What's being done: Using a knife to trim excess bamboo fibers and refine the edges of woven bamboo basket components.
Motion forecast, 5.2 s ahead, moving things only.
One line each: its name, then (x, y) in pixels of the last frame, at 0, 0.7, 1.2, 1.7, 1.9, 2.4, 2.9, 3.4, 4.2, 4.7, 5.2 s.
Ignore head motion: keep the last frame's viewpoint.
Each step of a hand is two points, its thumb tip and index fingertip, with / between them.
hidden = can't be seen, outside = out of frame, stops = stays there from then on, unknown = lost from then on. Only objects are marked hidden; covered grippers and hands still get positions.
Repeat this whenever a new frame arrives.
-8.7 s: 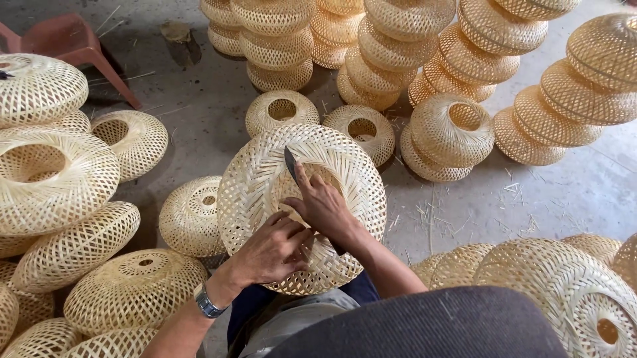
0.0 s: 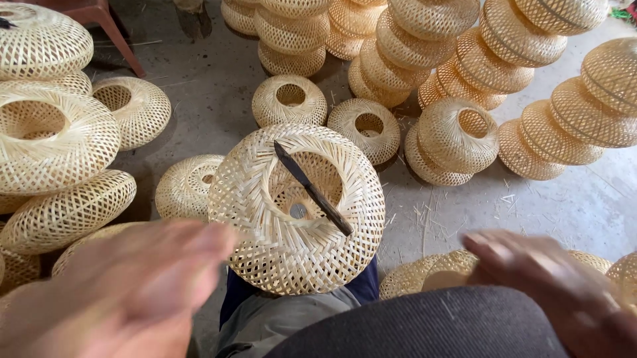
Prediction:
round woven bamboo basket: (297, 209) (297, 209) (281, 160) (274, 159) (274, 152) (262, 148) (221, 141) (224, 135) (226, 138) (217, 128) (225, 116)
dark-bladed knife with wooden handle: (313, 188) (309, 183) (380, 194) (366, 206) (378, 199) (358, 195) (347, 198) (363, 190) (344, 190) (367, 197) (349, 200)
left hand: (1, 348)/(2, 239) (320, 261)/(291, 237) (280, 244)/(281, 213) (305, 147)/(295, 158) (301, 142)/(290, 155) (300, 151)/(285, 116) (278, 132)/(252, 96) (284, 129)/(276, 98) (282, 130)/(274, 96) (268, 125)/(259, 88) (267, 130)/(259, 91)
right hand: (523, 270)/(474, 250) (318, 195)/(311, 171) (363, 190)/(374, 171) (340, 207)/(372, 174) (370, 195)/(369, 183) (345, 187)/(347, 181) (331, 193)/(335, 167) (314, 183)/(305, 145) (304, 184)/(291, 153) (364, 148)/(370, 123) (341, 163)/(346, 143)

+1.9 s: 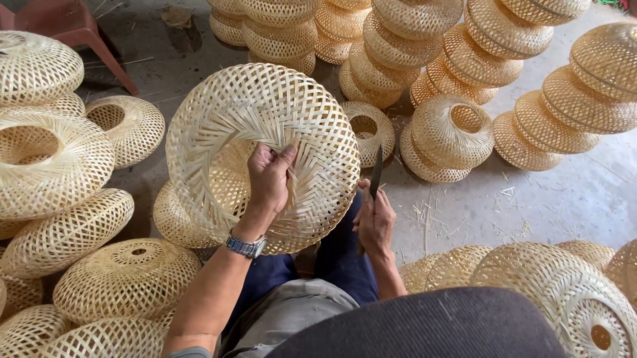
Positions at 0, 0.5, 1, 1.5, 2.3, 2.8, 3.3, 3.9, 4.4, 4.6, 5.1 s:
round woven bamboo basket: (263, 159) (249, 156) (208, 152) (210, 146) (212, 149) (203, 140) (209, 128) (201, 133) (178, 142) (174, 151) (175, 141)
dark-bladed knife with wooden handle: (370, 199) (350, 196) (337, 200) (351, 192) (333, 193) (358, 197) (340, 202) (325, 205) (311, 208) (310, 204) (333, 208)
left hand: (289, 147)/(279, 161) (287, 157)/(271, 123) (264, 139)/(237, 105) (269, 136)/(260, 106) (268, 137)/(258, 104) (254, 133)/(242, 97) (252, 138)/(242, 100) (246, 143)/(236, 112) (247, 152)/(238, 147) (247, 155)/(239, 148) (234, 152)/(227, 148)
right hand: (363, 195)/(361, 183) (337, 189)/(339, 183) (322, 196)/(324, 170) (303, 188)/(291, 150) (294, 189)/(278, 159) (352, 149)/(357, 123) (330, 166)/(334, 145) (327, 166)/(340, 132) (291, 175)/(298, 141) (288, 174)/(290, 143) (331, 162)/(337, 137)

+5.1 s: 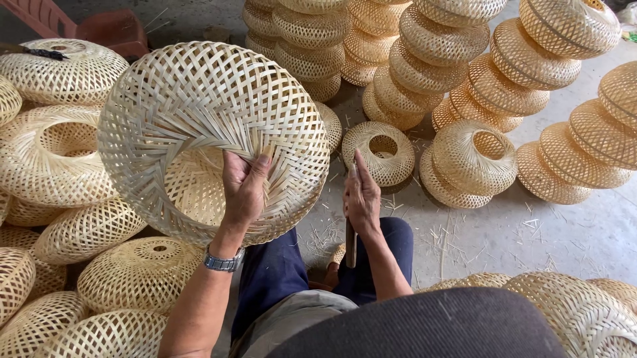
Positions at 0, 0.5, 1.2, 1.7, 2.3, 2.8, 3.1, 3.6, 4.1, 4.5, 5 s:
round woven bamboo basket: (214, 143) (218, 122) (202, 127) (214, 136) (221, 129) (232, 140) (254, 159) (215, 149) (225, 149) stops
dark-bladed knife with wooden handle: (351, 217) (352, 200) (364, 183) (344, 200) (361, 183) (366, 190) (361, 196) (356, 215) (363, 200) (364, 204) (341, 214)
left hand: (264, 156)/(258, 153) (275, 163)/(270, 133) (278, 170)/(276, 145) (276, 170)/(274, 144) (269, 191)/(275, 171) (265, 194)/(271, 166) (269, 190)/(272, 172) (281, 178)/(268, 162) (277, 181)/(269, 166) (281, 182)/(272, 167) (291, 183)/(275, 172)
right hand: (352, 173)/(359, 150) (336, 173)/(351, 140) (312, 166)/(320, 121) (299, 186)/(285, 164) (326, 164)/(340, 120) (322, 172)/(317, 141) (317, 183)/(314, 151) (314, 197)/(310, 168) (313, 185)/(318, 145) (316, 185)/(307, 154) (311, 186)/(315, 156)

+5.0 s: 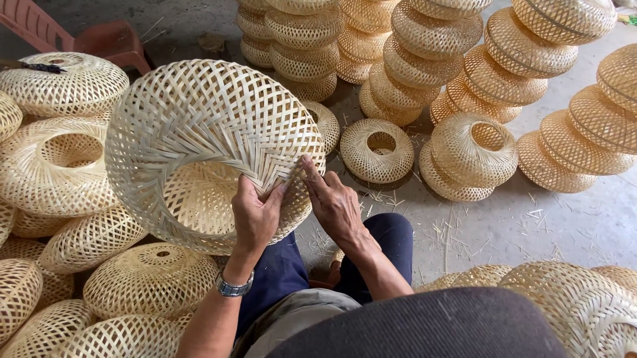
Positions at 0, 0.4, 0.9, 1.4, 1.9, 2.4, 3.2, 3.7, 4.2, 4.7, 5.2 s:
round woven bamboo basket: (216, 156) (208, 169) (215, 154) (211, 138) (176, 132) (208, 146) (209, 147) (214, 145) (219, 138) (231, 143) (214, 140)
dark-bladed knife with wooden handle: (336, 212) (340, 222) (326, 233) (333, 209) (326, 199) (323, 209) (327, 207) (361, 187) (345, 195) (334, 197) (332, 197)
left hand: (285, 183)/(269, 174) (279, 185)/(265, 179) (255, 184)/(239, 164) (256, 191)/(237, 177) (265, 195)/(238, 180) (245, 201)/(233, 189) (248, 199)/(232, 190) (232, 186)/(220, 196) (225, 177)/(219, 179) (231, 177)/(230, 167) (240, 182)/(232, 179)
right hand: (306, 186)/(308, 156) (297, 193)/(295, 166) (299, 209)/(295, 186) (312, 188)/(327, 148) (301, 179)/(314, 137) (298, 183)/(295, 159) (303, 187)/(310, 149) (311, 184)/(292, 162) (315, 182)/(322, 162) (298, 183)/(303, 163) (295, 182)/(305, 153)

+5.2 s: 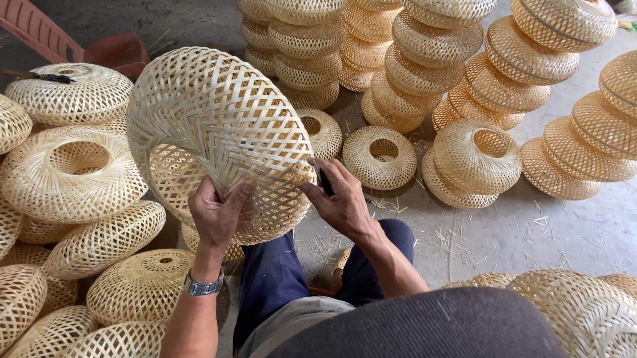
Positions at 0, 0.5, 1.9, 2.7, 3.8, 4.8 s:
round woven bamboo basket: (221, 145) (234, 149) (222, 137) (217, 136) (196, 134) (201, 137)
dark-bladed knife with wooden handle: (336, 201) (350, 207) (365, 199) (365, 203) (349, 214) (349, 200)
left hand: (246, 186)/(238, 183) (246, 189)/(240, 185) (247, 181)/(233, 165) (249, 183)/(232, 166) (258, 162)/(229, 166) (253, 169)/(228, 164)
right hand: (301, 186)/(311, 158) (319, 177)/(334, 156) (317, 188)/(329, 138) (314, 190)/(309, 152) (299, 204)/(275, 189) (297, 186)/(289, 149)

